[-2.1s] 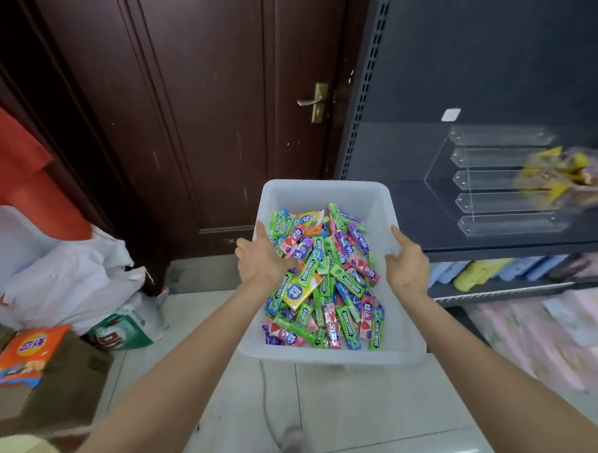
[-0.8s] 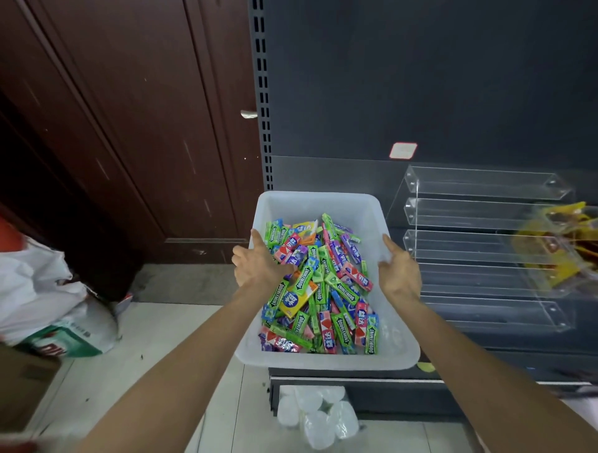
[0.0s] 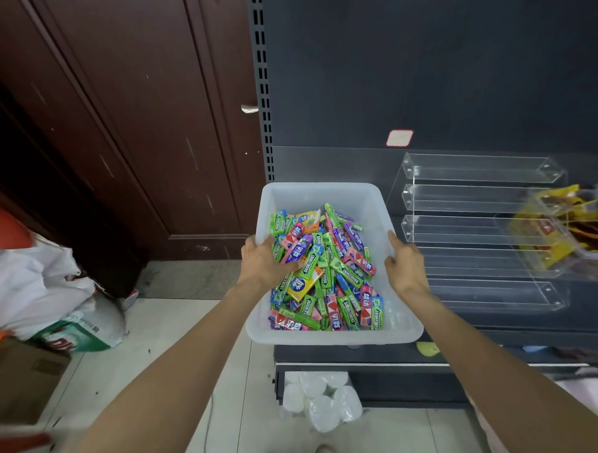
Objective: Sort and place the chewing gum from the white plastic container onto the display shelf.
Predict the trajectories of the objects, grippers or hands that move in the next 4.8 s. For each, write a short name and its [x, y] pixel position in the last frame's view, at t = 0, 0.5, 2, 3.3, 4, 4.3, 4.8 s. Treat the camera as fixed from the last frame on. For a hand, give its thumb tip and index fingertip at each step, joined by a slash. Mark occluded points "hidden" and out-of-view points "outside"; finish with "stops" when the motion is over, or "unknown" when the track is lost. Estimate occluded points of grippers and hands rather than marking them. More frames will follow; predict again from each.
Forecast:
purple gum pack: [340, 240] [340, 240] [374, 217] [411, 165] [424, 166] stops
purple gum pack: [298, 248] [298, 248] [332, 216] [373, 159] [393, 157] [414, 160] [409, 167]
left hand: [303, 259]/[270, 233] [305, 258]/[298, 233] [329, 213]/[331, 203] [400, 146]/[400, 135] [404, 143]/[405, 136] [406, 145]/[399, 137] [414, 162]/[406, 157]
right hand: [392, 254]/[394, 227] [356, 250]/[353, 225] [378, 212]/[385, 206] [439, 158]/[438, 156] [445, 150]/[439, 135] [447, 148]/[443, 144] [433, 164]/[435, 161]

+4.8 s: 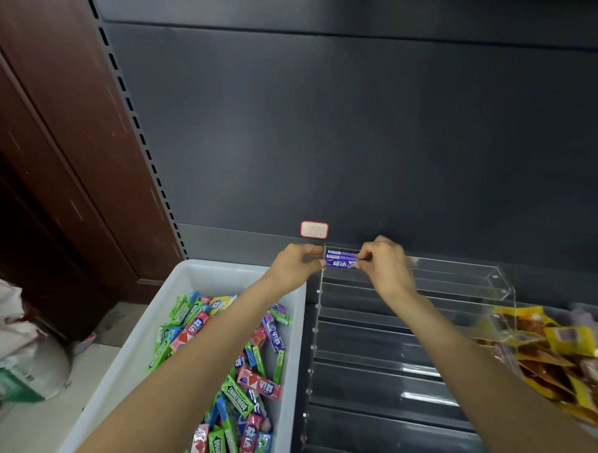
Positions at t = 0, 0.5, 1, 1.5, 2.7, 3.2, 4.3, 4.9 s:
purple gum pack: hidden hidden [226, 324] [219, 327] [300, 317] [314, 322] [334, 261] hidden
purple gum pack: [273, 333] [273, 333] [273, 333] [273, 333] [273, 333] [266, 306] [290, 239] [329, 250]
left hand: [326, 260]/[324, 249] [246, 273]/[250, 267] [147, 333]/[153, 297] [147, 332]/[153, 294] [262, 324]/[273, 305] [256, 305]/[248, 295] [281, 236]/[276, 223] [323, 249]/[316, 229]
right hand: [355, 261]/[360, 258] [295, 271]/[290, 263] [207, 332]/[217, 315] [207, 330]/[211, 310] [311, 321]/[311, 318] [319, 324]/[329, 305] [333, 259]/[327, 253] [338, 255]/[334, 235]

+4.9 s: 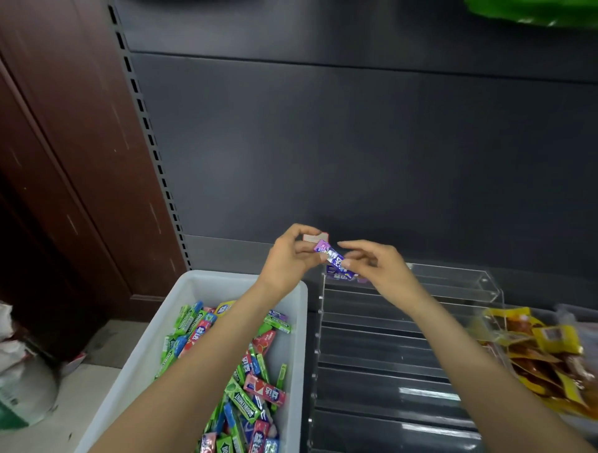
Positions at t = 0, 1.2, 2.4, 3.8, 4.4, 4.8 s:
purple gum pack: [333, 257] [348, 262] stops
purple gum pack: [278, 317] [278, 317] [278, 317] [274, 319] [221, 305] [196, 299]
left hand: [327, 256]/[321, 237] [326, 277]/[329, 257] [238, 297]/[245, 285] [232, 328]/[230, 300] [198, 312]/[204, 308] [174, 308]/[178, 305]
right hand: [342, 261]/[337, 243] [366, 270]/[362, 254] [286, 290]/[281, 274] [264, 318]/[271, 315] [213, 302]/[214, 298] [229, 336]/[215, 330]

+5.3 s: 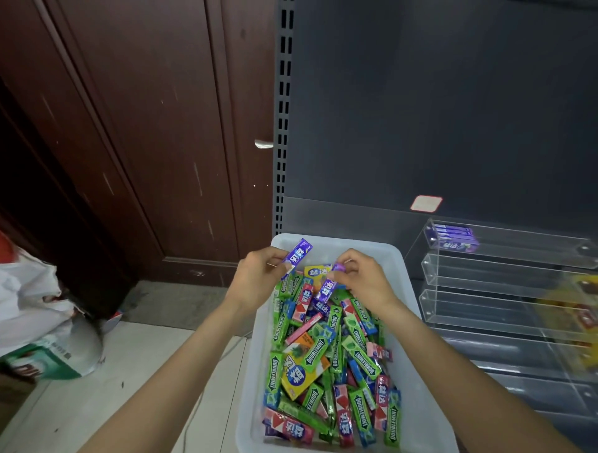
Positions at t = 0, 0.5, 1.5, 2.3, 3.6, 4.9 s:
purple gum pack: [295, 257] [408, 214] [514, 200] [521, 208] [492, 233] [492, 233]
purple gum pack: [329, 285] [448, 233] [491, 235] [492, 240] stops
left hand: [290, 262]/[293, 257] [396, 223]/[401, 216] [503, 204]/[503, 197] [499, 226]/[495, 211] [381, 254]/[376, 243] [294, 293]/[295, 265]
right hand: [326, 274]/[334, 269] [462, 237]/[465, 224] [512, 234]/[511, 235] [535, 222]/[527, 211] [430, 250]/[418, 246] [302, 280]/[303, 271]

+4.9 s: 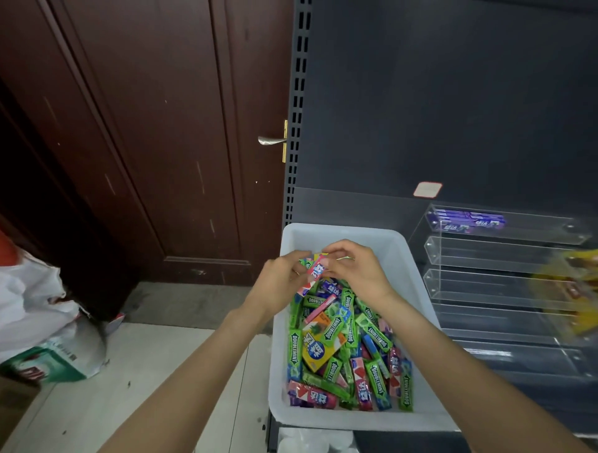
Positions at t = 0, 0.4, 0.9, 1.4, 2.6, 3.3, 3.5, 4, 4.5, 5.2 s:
pink gum pack: [313, 276] [291, 280] [388, 244] [475, 237] [460, 237] [456, 246] stops
pink gum pack: [320, 309] [317, 303] [412, 262] [493, 243] [459, 248] [453, 253] stops
green and blue Doublemint gum pack: [335, 324] [335, 324] [335, 324] [335, 324] [335, 324] [335, 324] [335, 324] [335, 324] [335, 324] [358, 304]
left hand: [312, 274]/[311, 250] [289, 282]/[291, 256] [375, 242]/[372, 226] [455, 233]/[457, 215] [453, 232]/[444, 220] [461, 253]/[448, 225] [460, 251]/[448, 225] [402, 253]/[406, 244] [299, 302]/[281, 266] [351, 327]/[343, 302]
right hand: [320, 262]/[321, 254] [327, 299]/[322, 294] [426, 264]/[422, 255] [493, 237]/[483, 226] [484, 242]/[477, 239] [471, 249]/[467, 242] [464, 250]/[462, 241] [436, 250]/[429, 245] [342, 302]/[338, 280] [389, 293]/[387, 289]

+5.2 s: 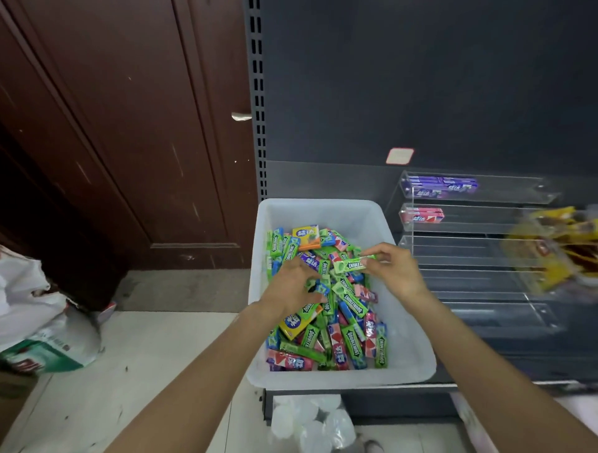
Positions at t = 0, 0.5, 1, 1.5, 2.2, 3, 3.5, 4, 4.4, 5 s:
green Doublemint gum pack: [351, 265] [404, 251] [470, 226] [434, 243] [426, 249] stops
green and blue Doublemint gum pack: [334, 272] [347, 257] [429, 229] [409, 223] [420, 234] [432, 243] [413, 244] [425, 244] stops
left hand: [326, 295]/[320, 273] [356, 259]/[351, 252] [426, 214]/[422, 213] [406, 211]/[401, 211] [418, 224]/[419, 217] [425, 245]/[425, 213] [424, 242]/[428, 214] [360, 250]/[365, 244] [266, 280]/[260, 251] [265, 282]/[254, 252]
right hand: [362, 260]/[360, 256] [412, 250]/[417, 250] [467, 231]/[471, 205] [442, 242]/[447, 239] [450, 240]/[440, 224] [447, 247]/[457, 239] [438, 245]/[437, 242] [400, 247]/[392, 241] [308, 269]/[302, 250] [293, 269]/[292, 257]

